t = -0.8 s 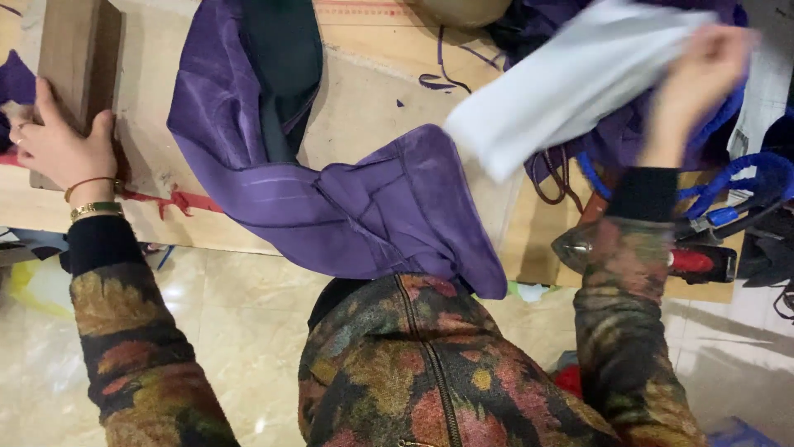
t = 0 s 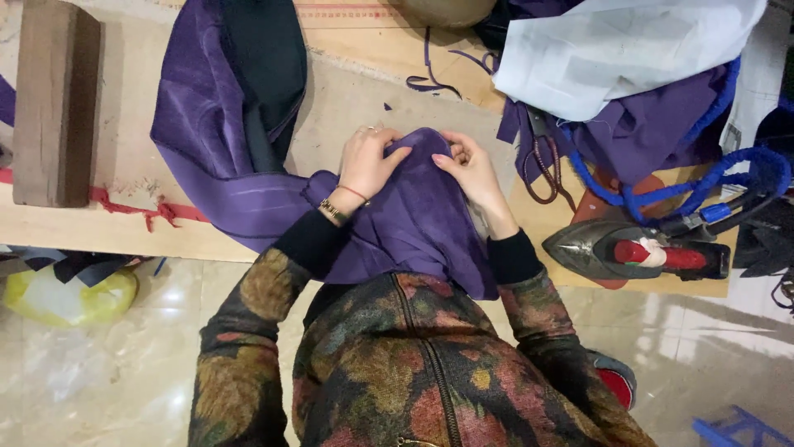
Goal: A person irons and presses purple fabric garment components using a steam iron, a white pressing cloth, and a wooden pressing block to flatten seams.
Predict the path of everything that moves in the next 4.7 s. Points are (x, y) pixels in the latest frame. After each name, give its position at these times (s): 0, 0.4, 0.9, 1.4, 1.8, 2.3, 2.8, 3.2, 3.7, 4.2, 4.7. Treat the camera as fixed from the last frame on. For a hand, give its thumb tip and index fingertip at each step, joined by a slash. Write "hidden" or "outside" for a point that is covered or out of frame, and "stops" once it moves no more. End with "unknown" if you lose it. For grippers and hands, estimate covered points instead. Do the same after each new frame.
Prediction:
purple garment with dark lining: (304, 199) (306, 196) (302, 203) (352, 219) (341, 218) (221, 339) (284, 167) (272, 170) (264, 165) (262, 155) (265, 181)
left hand: (409, 152)/(401, 140) (411, 164)/(408, 153) (403, 184)/(405, 176) (326, 206)/(326, 168) (202, 159)/(206, 160) (38, 224)/(45, 209) (250, 22)/outside (257, 46)/outside (193, 180)/(174, 191) (283, 172)/(268, 154) (257, 80)/(243, 39)
right hand: (433, 158)/(444, 134) (430, 157)/(437, 149) (462, 184)/(476, 133) (583, 250)/(584, 234) (601, 320)/(609, 305) (486, 360)/(476, 346) (505, 205)/(509, 192) (494, 198)/(503, 183) (497, 225)/(499, 211) (484, 207)/(504, 184) (385, 149)/(392, 135)

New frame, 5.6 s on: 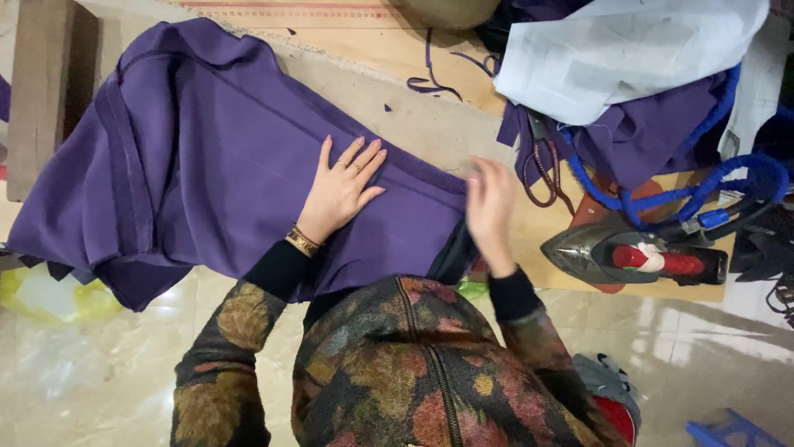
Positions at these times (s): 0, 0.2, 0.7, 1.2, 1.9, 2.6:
purple garment with dark lining: (242, 168) (248, 164) (250, 167) (246, 174) (253, 171) (244, 185)
steam iron with red handle: (633, 256) (633, 256) (633, 256) (633, 256) (633, 256) (556, 214)
left hand: (387, 187)/(387, 150) (392, 191)/(396, 155) (408, 193)/(400, 153) (393, 195)/(384, 151) (396, 190)/(396, 153) (397, 186)/(395, 156)
right hand: (473, 176)/(472, 161) (481, 203)/(491, 202) (432, 194)/(433, 166) (407, 208)/(413, 167) (584, 263)/(607, 219) (562, 199)/(573, 172)

